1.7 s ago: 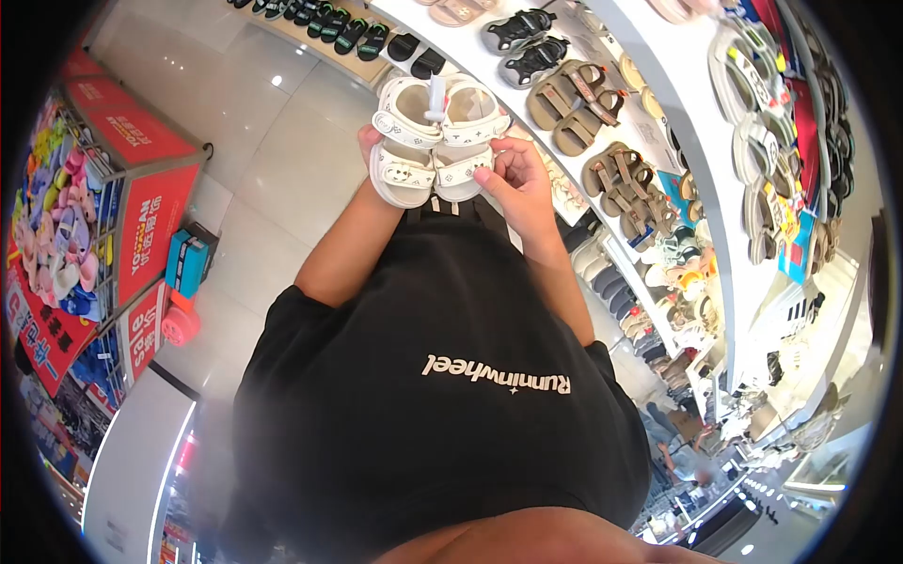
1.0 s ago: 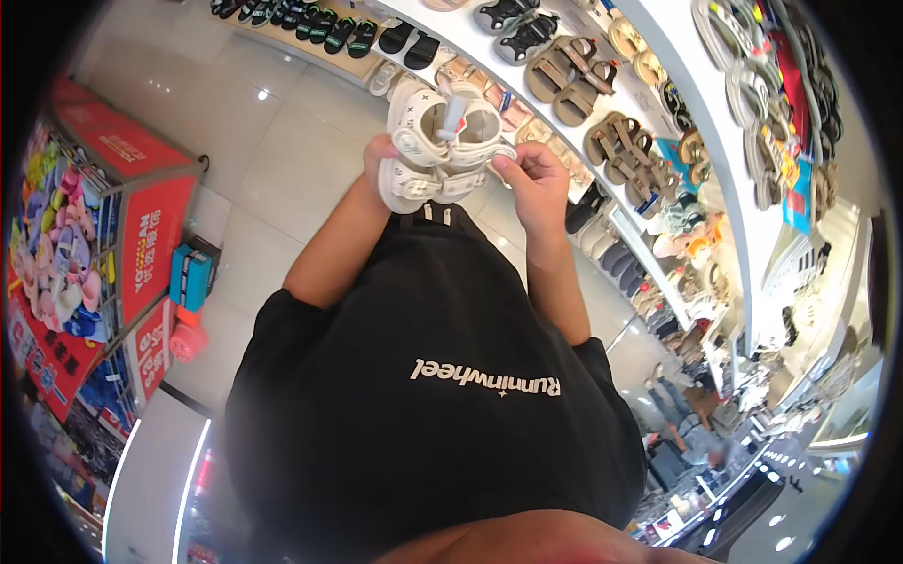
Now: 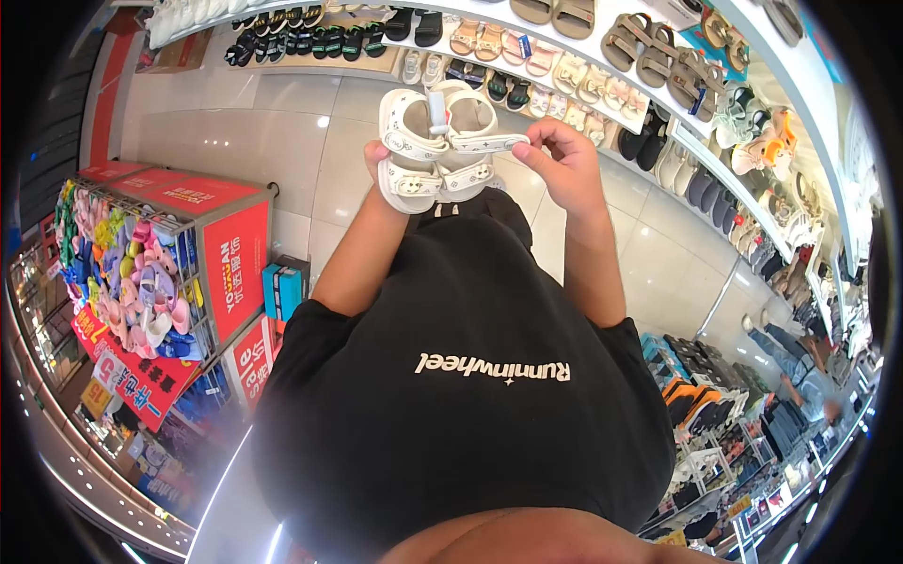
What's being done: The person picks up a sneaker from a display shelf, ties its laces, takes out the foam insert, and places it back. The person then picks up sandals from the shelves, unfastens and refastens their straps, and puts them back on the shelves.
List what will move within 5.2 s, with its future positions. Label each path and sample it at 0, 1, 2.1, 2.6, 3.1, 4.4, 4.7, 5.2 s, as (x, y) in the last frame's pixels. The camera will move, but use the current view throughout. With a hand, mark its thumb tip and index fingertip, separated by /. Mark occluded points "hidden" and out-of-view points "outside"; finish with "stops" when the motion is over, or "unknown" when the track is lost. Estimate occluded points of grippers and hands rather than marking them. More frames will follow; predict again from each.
pair of white patterned sandals: (437, 144) (198, 163) outside outside outside (179, 134) (185, 143) (247, 127)
left hand: (364, 144)/(440, 93) (159, 185)/(194, 126) (256, 7)/outside outside (207, 10)/outside (204, 140)/(164, 129) (203, 161)/(183, 129) (211, 131)/(263, 79)
right hand: (512, 149)/(521, 145) (226, 135)/(230, 124) outside/(279, 2) outside outside (184, 147)/(191, 137) (194, 169)/(195, 155) (259, 162)/(274, 134)

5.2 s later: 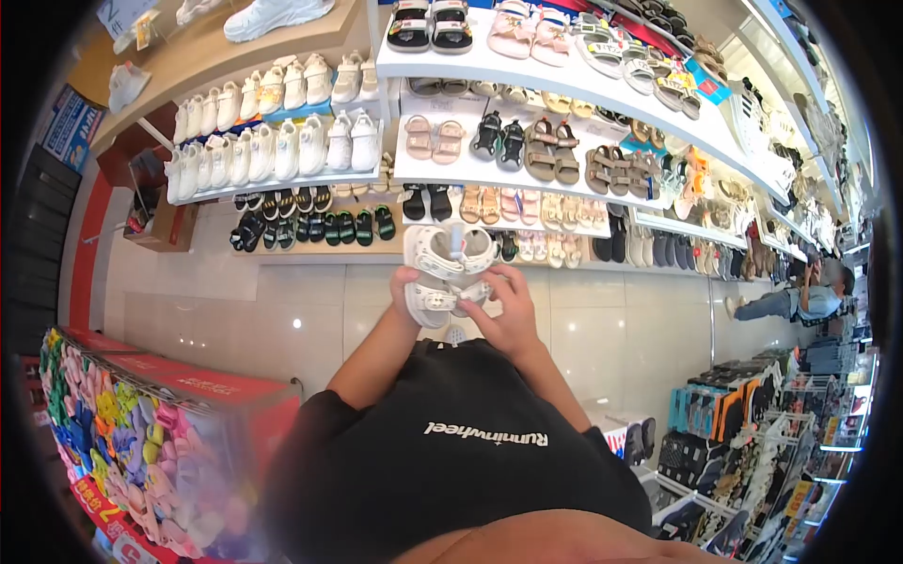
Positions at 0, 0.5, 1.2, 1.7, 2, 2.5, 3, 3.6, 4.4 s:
pair of white patterned sandals: (447, 272) (483, 243) (417, 231) (362, 213) (332, 220) (354, 216) (369, 206) (321, 219) (301, 216)
pair of black sandals with white straps: (430, 27) hidden hidden hidden hidden hidden hidden (399, 14) (481, 15)
left hand: (411, 273)/(448, 232) (474, 260)/(480, 218) (381, 231)/(417, 190) (358, 232)/(360, 193) (304, 230)/(331, 186) (340, 228)/(362, 198) (368, 221)/(367, 188) (297, 226)/(323, 189) (274, 220)/(305, 190)
right hand: (466, 303)/(480, 277) (515, 281)/(523, 285) (455, 242)/(465, 232) (378, 246)/(375, 243) (387, 224)/(378, 227) (375, 253)/(371, 229) (384, 245)/(381, 230) (369, 49)/(381, 26) (452, 35)/(470, 17)

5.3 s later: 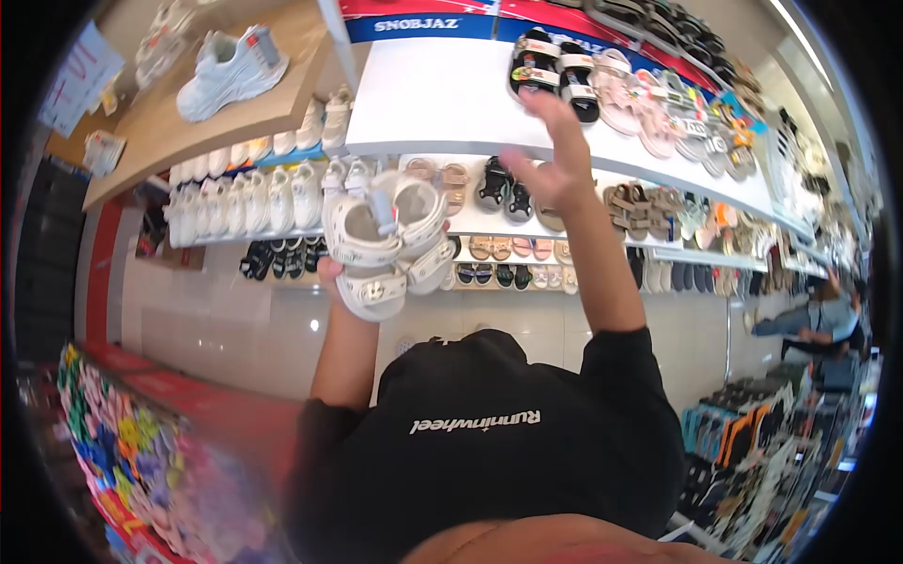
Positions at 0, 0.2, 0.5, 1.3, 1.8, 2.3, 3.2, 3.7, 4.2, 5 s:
pair of white patterned sandals: (388, 243) (414, 180) (438, 129) (423, 88) (424, 82) stops
pair of grey-brown and yellow sandals: (731, 144) (731, 144) (731, 144) (731, 144) (731, 144) (731, 144) (731, 144) (731, 144) (727, 138) (760, 206)
left hand: (332, 254)/(398, 184) (346, 195)/(397, 128) (369, 120)/(423, 80) (399, 104)/(379, 75) (410, 111)/(379, 74) (409, 111)/(376, 73) (616, 228)/(621, 210) (681, 289)/(687, 278) (669, 267)/(669, 255) (723, 291)/(706, 247)
right hand: (500, 153)/(523, 99) (468, 255)/(475, 188) (458, 201)/(449, 147) (423, 139)/(420, 82) (410, 129)/(420, 72) (487, 180)/(511, 143) (669, 336)/(680, 326) (738, 236)/(760, 229) (735, 160)/(756, 150) (775, 234)/(787, 232)

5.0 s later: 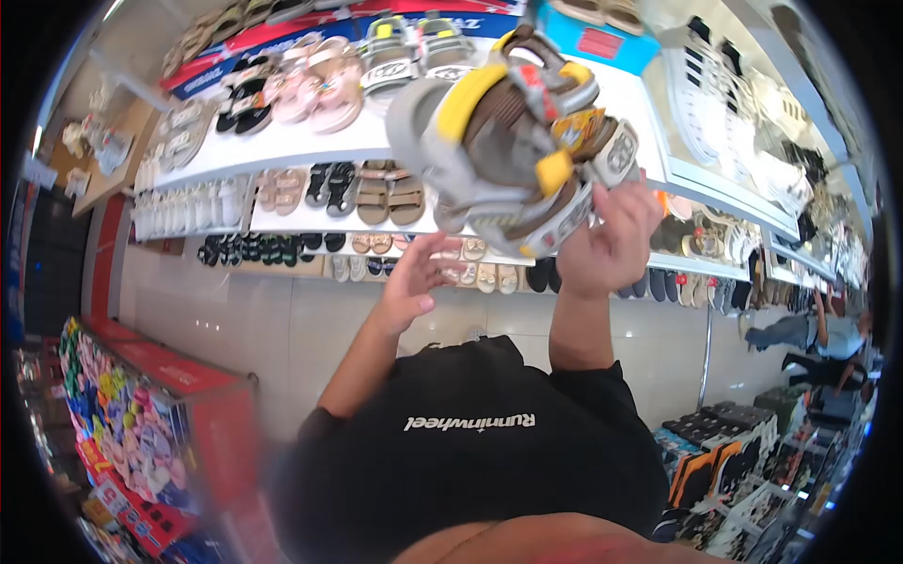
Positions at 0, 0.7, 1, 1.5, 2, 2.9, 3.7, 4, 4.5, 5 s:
pair of grey-brown and yellow sandals: (515, 148) (225, 322) (201, 351) (319, 314) (473, 310) (546, 307) (424, 288) (361, 302) (378, 308) (405, 320)
left hand: (431, 304)/(440, 235) (209, 378)/(204, 298) (192, 404)/(182, 324) (259, 330)/(289, 272) (400, 299)/(475, 260) (512, 277)/(551, 266) (420, 243)/(470, 254) (338, 250)/(394, 253) (372, 262)/(426, 272) (411, 276)/(462, 293)
right hand: (576, 200)/(588, 187) (265, 352)/(245, 333) (246, 378)/(231, 362) (355, 303)/(352, 268) (521, 316)/(541, 316) (594, 328)/(608, 347) (491, 328)/(491, 316) (423, 335)/(430, 329) (437, 344)/(452, 340) (463, 363)/(478, 360)

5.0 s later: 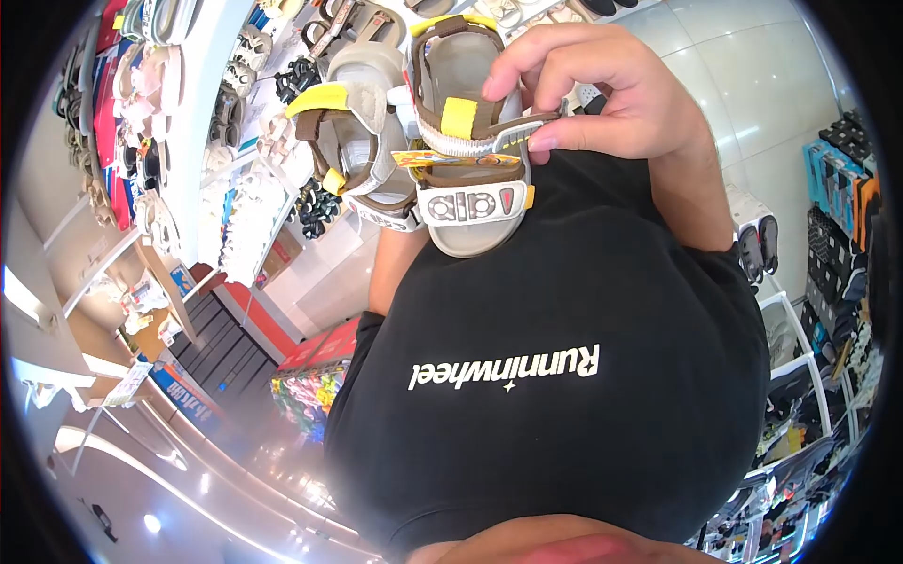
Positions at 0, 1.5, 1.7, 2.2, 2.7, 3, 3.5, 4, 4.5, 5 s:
pair of white patterned sandals: (155, 226) (155, 226) (155, 226) (155, 226) (155, 226) (155, 226) (155, 226) (169, 201) (179, 131) (192, 88)
pair of grey-brown and yellow sandals: (423, 141) (429, 150) (409, 168) (347, 238) (304, 310) (270, 316) (204, 291) (123, 196) (136, 182) (115, 218)
left hand: (387, 86)/(477, 46) (342, 135)/(409, 81) (324, 154)/(371, 97) (307, 237)/(305, 204) (298, 310)/(287, 277) (276, 322)/(254, 298) (217, 306)/(200, 272) (164, 237)/(143, 245) (152, 202)/(141, 199) (160, 223)/(133, 217)
right hand: (540, 142)/(562, 120) (511, 124)/(486, 96) (479, 140)/(455, 114) (365, 234)/(356, 214) (297, 320)/(265, 304) (281, 327)/(247, 318) (229, 315)/(203, 313) (170, 222)/(149, 217) (157, 211)/(143, 188) (144, 244)/(131, 228)

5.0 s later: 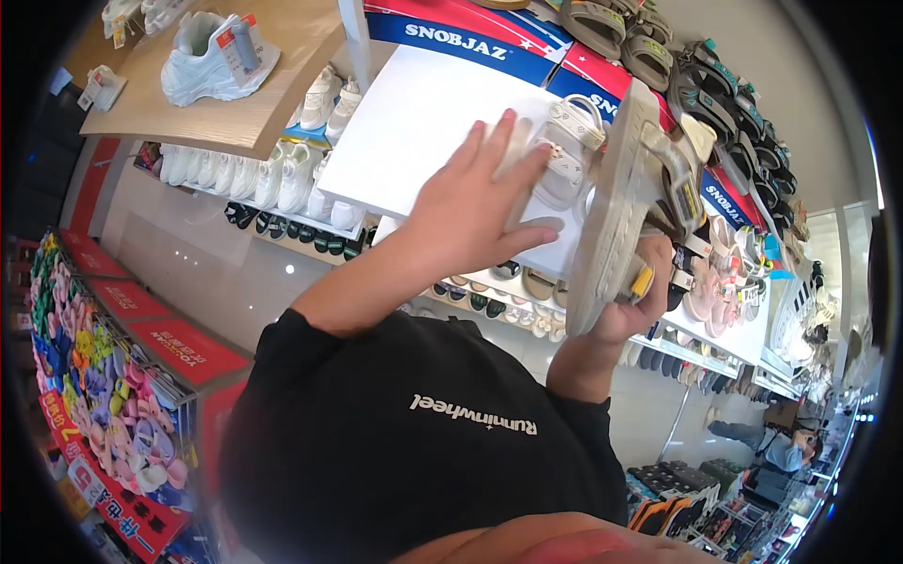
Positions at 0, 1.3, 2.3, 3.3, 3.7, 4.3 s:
pair of white patterned sandals: (562, 152) (661, 226) stops
pair of grey-brown and yellow sandals: (632, 197) (476, 125) (593, 177) (590, 203) stops
pair of grey and lime-green sandals: (752, 282) (752, 282) (773, 323) (526, 368) (417, 352) (462, 364)
left hand: (545, 233)/(543, 147) (418, 171)/(403, 114) (571, 202)/(570, 160) (512, 427)/(546, 345) (418, 390)/(430, 343) (443, 392)/(466, 354)
right hand: (589, 267)/(613, 238) (740, 326)/(761, 313) (752, 337)/(772, 330) (518, 429)/(542, 399) (428, 410)/(432, 374) (482, 378)/(475, 379)

